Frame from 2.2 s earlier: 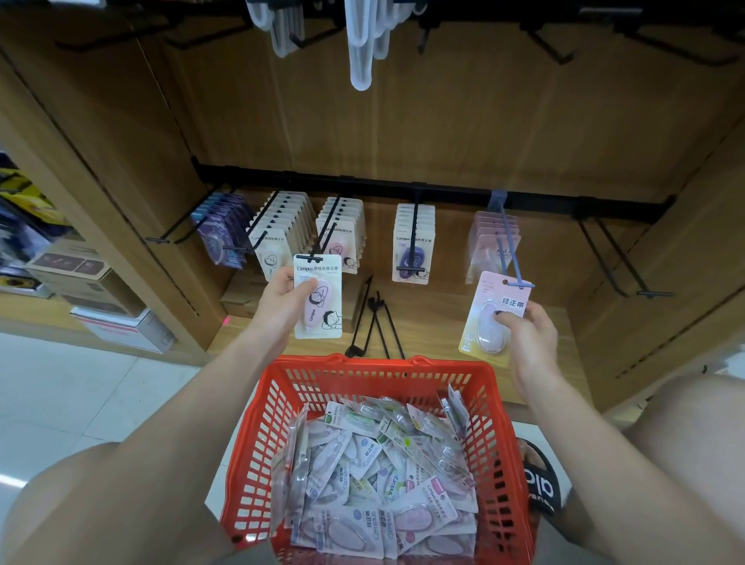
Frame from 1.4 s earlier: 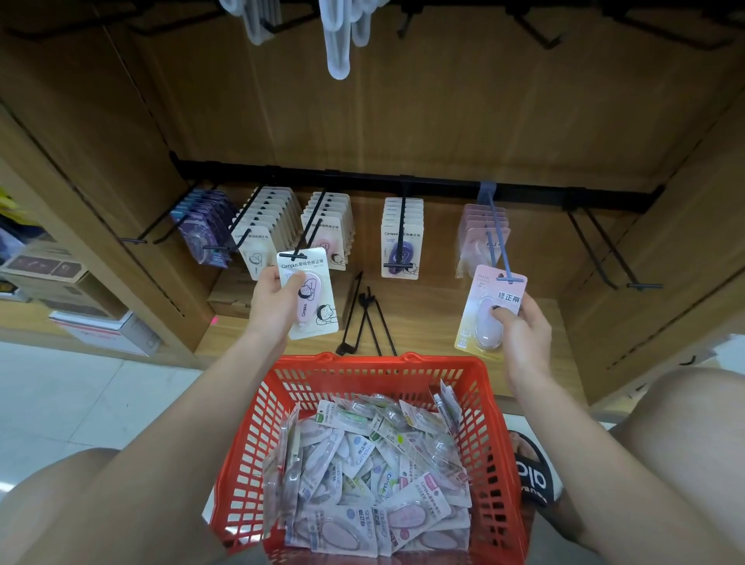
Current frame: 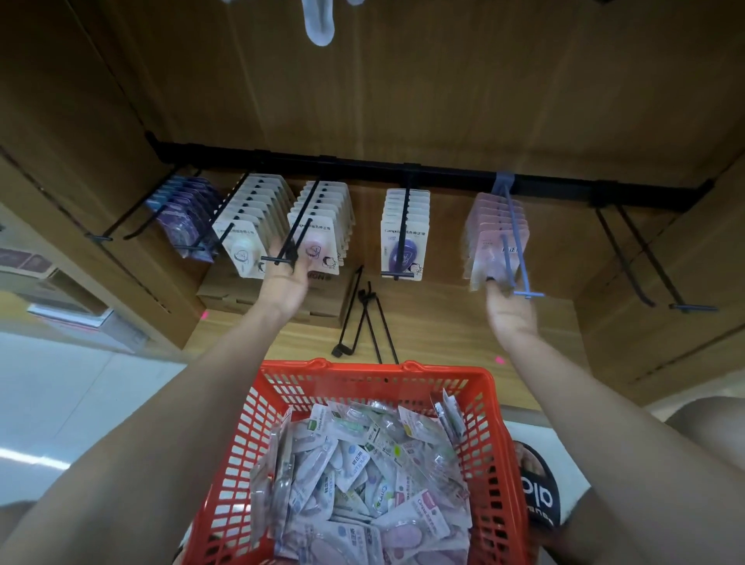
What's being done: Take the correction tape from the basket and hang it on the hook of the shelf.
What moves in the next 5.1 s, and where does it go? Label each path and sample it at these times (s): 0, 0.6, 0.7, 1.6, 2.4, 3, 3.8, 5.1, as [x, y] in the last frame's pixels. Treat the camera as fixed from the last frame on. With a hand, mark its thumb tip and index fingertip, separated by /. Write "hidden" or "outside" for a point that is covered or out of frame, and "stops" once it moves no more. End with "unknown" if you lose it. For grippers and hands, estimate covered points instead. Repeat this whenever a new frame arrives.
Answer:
pink Campus correction tape pack: hidden hidden hidden hidden hidden hidden [416, 530] [462, 406]
pink Campus correction tape pack: [409, 528] [409, 528] [409, 528] [429, 534] [396, 446] [372, 459] [355, 460] [367, 363]
blue Campus correction tape pack: hidden hidden hidden [352, 518] [397, 503] hidden hidden hidden
left hand: [305, 255]/[291, 255] [357, 461]/[361, 432] [350, 518]/[362, 488] [356, 494]/[355, 474] [399, 423]/[394, 411] [382, 448]/[368, 421] [363, 456]/[354, 413] [372, 350]/[357, 314]
right hand: [489, 281]/[509, 286] [408, 500]/[390, 473] [412, 522]/[395, 494] [432, 520]/[429, 515] [404, 457]/[402, 449] [438, 535]/[403, 491] [442, 522]/[418, 491] [439, 389]/[422, 367]

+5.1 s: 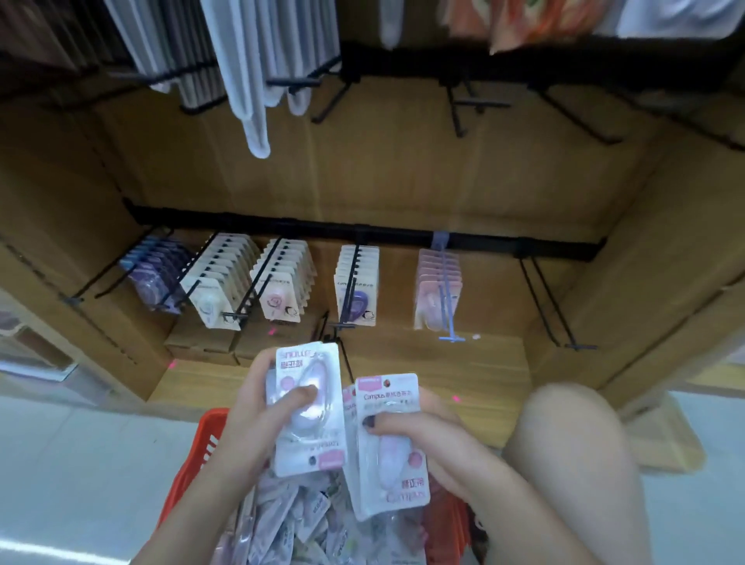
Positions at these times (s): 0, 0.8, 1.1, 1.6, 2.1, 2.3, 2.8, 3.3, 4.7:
pink Campus correction tape pack: [391, 443] [245, 310] [142, 290] [79, 271] [27, 262] [45, 267] outside outside outside
pink Campus correction tape pack: [353, 452] [197, 305] [92, 281] [9, 292] [36, 318] outside outside outside outside
pink Campus correction tape pack: [309, 408] [172, 300] [78, 286] [8, 306] [26, 295] outside outside outside outside
left hand: [314, 395]/[303, 363] [191, 262]/[175, 251] [93, 243]/[73, 236] [4, 258]/outside [21, 252]/[26, 253] outside outside outside outside
right hand: [370, 428]/[359, 409] [235, 283]/[235, 264] [138, 258]/[144, 242] [76, 229]/[100, 224] [43, 201]/[73, 220] [63, 217]/[83, 235] outside/[11, 191] outside outside/[2, 246]

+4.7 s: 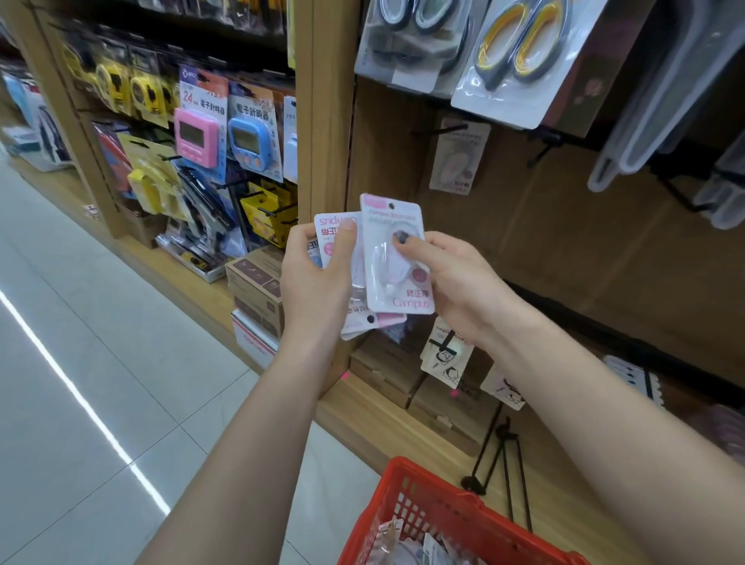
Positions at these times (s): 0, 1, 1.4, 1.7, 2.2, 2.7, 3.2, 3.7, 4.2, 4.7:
pink Campus correction tape pack: [396, 255] [426, 170] [450, 166] [456, 163] [456, 163] [456, 163] [456, 163] [456, 163] hidden hidden
pink Campus correction tape pack: [349, 273] [347, 269] [376, 273] [368, 274] [389, 245] [386, 223] [415, 217] [396, 181] [439, 169] [447, 166]
blue Campus correction tape pack: [355, 330] hidden hidden hidden [352, 286] [354, 294] [347, 274] [337, 272] [363, 270] [377, 269]
left hand: [344, 219]/[337, 227] [339, 224]/[322, 223] [369, 227]/[355, 226] [364, 230]/[349, 228] [335, 215]/[339, 220] [350, 229]/[347, 227] [352, 220]/[349, 223] [341, 245]/[329, 221] [367, 251]/[356, 223] [379, 252]/[352, 202]
right hand: [394, 242]/[390, 253] [419, 155]/[435, 160] [437, 166]/[442, 194] [404, 207]/[390, 236] [405, 218]/[399, 226] [407, 236]/[426, 207] [406, 249]/[415, 218] [373, 200]/[389, 176] [417, 185]/[432, 186] [403, 211]/[402, 231]

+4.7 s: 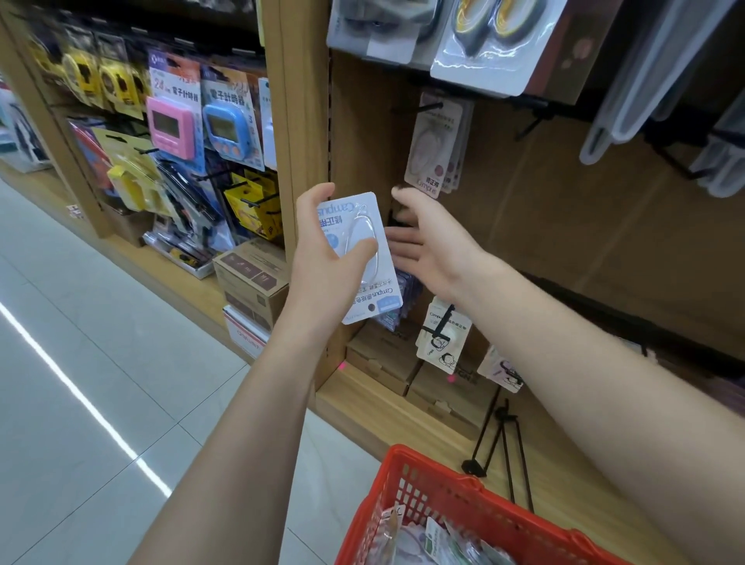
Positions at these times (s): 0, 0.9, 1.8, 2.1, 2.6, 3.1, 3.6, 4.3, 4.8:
blue Campus correction tape pack: [360, 256] [411, 248] [507, 188] [504, 195] [506, 191] [522, 163] [547, 161] hidden hidden
left hand: [364, 239]/[332, 187] [391, 251]/[366, 247] [361, 191]/[276, 162] [368, 195]/[280, 170] [359, 193]/[277, 169] [365, 194]/[278, 171] [387, 283]/[336, 253] outside outside
right hand: [388, 195]/[388, 216] [405, 246]/[417, 223] [493, 181]/[508, 172] [490, 187]/[508, 185] [494, 186]/[507, 187] [517, 147]/[530, 164] [532, 230]/[564, 225] outside outside

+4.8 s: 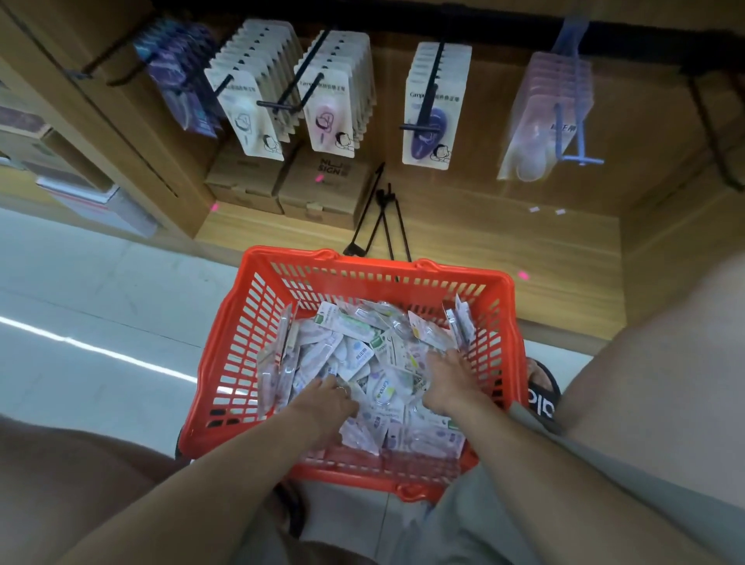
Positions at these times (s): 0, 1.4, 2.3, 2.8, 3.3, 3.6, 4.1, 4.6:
green Campus correction tape pack: hidden [434, 415] [407, 384] [421, 391] [419, 391] [412, 384] hidden hidden
blue Campus correction tape pack: hidden [367, 381] [365, 385] [343, 372] [342, 374] [334, 375] [319, 367] hidden
left hand: [340, 433]/[354, 404] [350, 363]/[357, 354] [361, 380]/[350, 355] [343, 353]/[329, 338] [343, 354]/[330, 331] [330, 361]/[320, 330] [311, 341]/[320, 346] [292, 267]/[310, 259]
right hand: [434, 395]/[429, 356] [413, 388]/[433, 364] [394, 384]/[413, 359] [403, 376]/[444, 359] [397, 383]/[428, 371] [393, 384]/[415, 352] [387, 380]/[395, 347] [370, 358]/[347, 330]

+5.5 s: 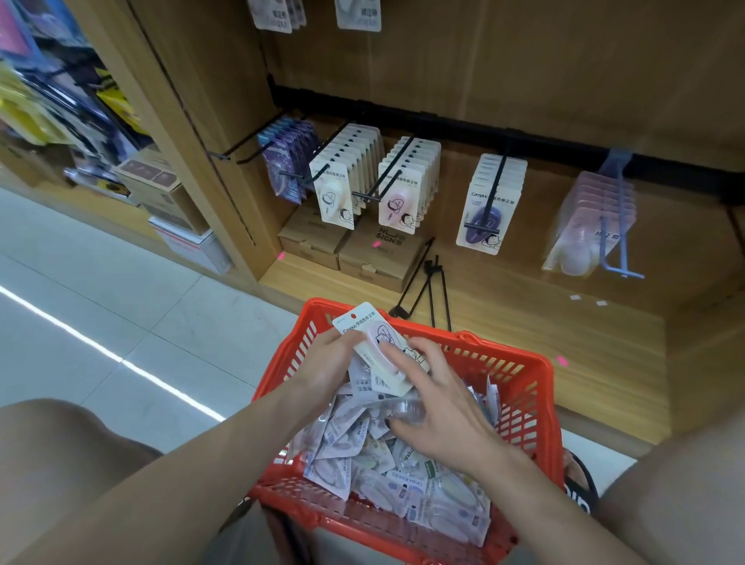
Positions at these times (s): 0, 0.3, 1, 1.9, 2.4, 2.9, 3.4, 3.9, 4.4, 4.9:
green Campus correction tape pack: hidden hidden [425, 376] [387, 303] [383, 273] [388, 260] [401, 250] [375, 279] [375, 268] [374, 237]
pink Campus correction tape pack: hidden hidden [406, 314] [389, 251] [389, 221] [402, 214] [413, 205] [371, 228] [343, 234] [326, 227]
white cartoon card with pink correction tape: [380, 344] [387, 345] [367, 322] [326, 239] [326, 215] [340, 206] [360, 178] stops
blue Campus correction tape pack: hidden hidden [331, 330] [317, 266] [325, 261] [329, 257] [333, 248] [322, 268] [309, 293] [297, 280]
left hand: [361, 337]/[374, 337] [363, 337]/[379, 339] [362, 292]/[377, 289] [341, 261]/[328, 254] [340, 258]/[332, 245] [338, 257]/[337, 243] [338, 250]/[341, 235] [369, 221]/[371, 252] [353, 226]/[358, 238] [345, 219]/[347, 219]
right hand: [390, 419]/[384, 339] [408, 417]/[396, 337] [407, 376]/[395, 344] [369, 300]/[372, 273] [365, 270]/[370, 246] [368, 254]/[379, 236] [383, 239]/[394, 223] [370, 266]/[369, 241] [373, 243]/[376, 232] [399, 201]/[388, 209]

